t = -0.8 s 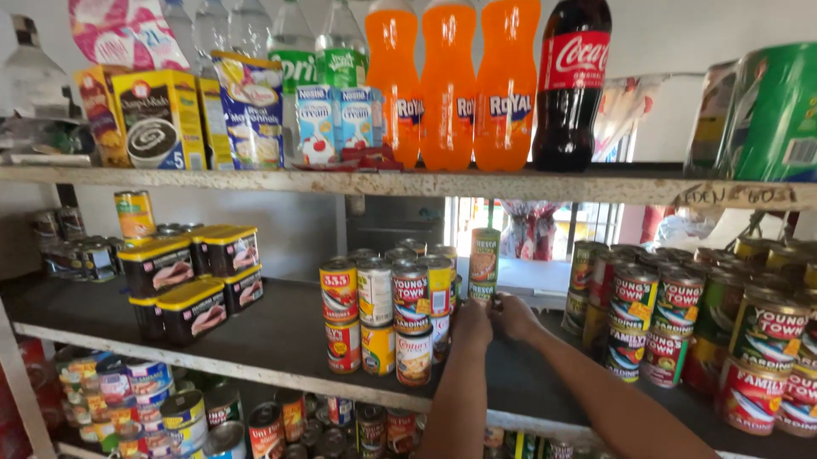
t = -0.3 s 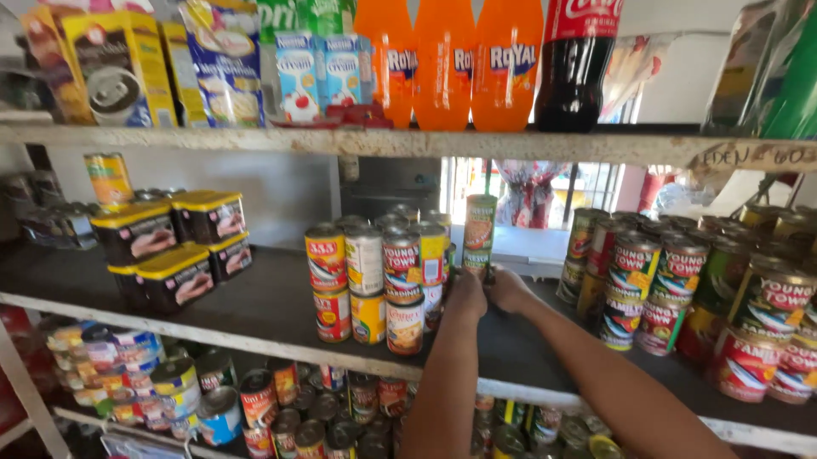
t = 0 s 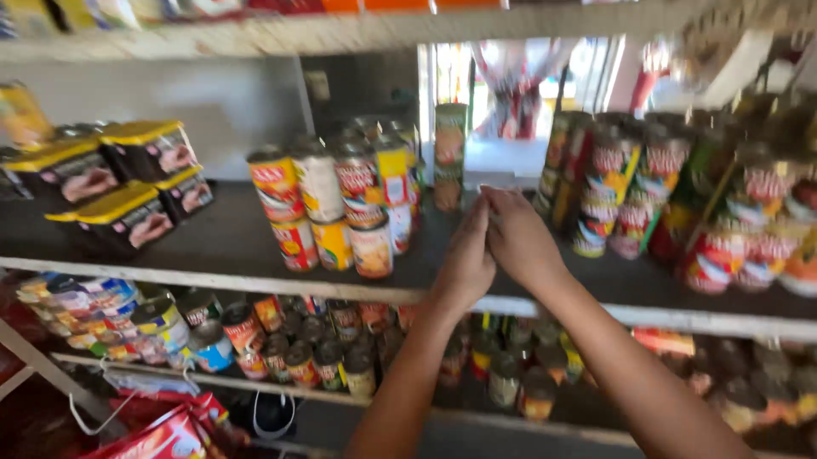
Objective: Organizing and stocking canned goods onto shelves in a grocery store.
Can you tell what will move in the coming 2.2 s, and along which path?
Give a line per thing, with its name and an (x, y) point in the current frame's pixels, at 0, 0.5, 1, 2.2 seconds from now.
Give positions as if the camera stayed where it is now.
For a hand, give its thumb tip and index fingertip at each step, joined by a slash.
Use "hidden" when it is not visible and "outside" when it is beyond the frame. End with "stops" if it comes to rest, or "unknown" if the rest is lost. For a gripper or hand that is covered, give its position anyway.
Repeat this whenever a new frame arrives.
small green-labelled pull-tab can: hidden hidden outside (588, 395)
left hand: (486, 241)/(485, 194) (621, 443)/(608, 410) outside (583, 408)/(564, 371)
right hand: (489, 224)/(488, 186) (635, 453)/(621, 418) outside (586, 435)/(590, 390)

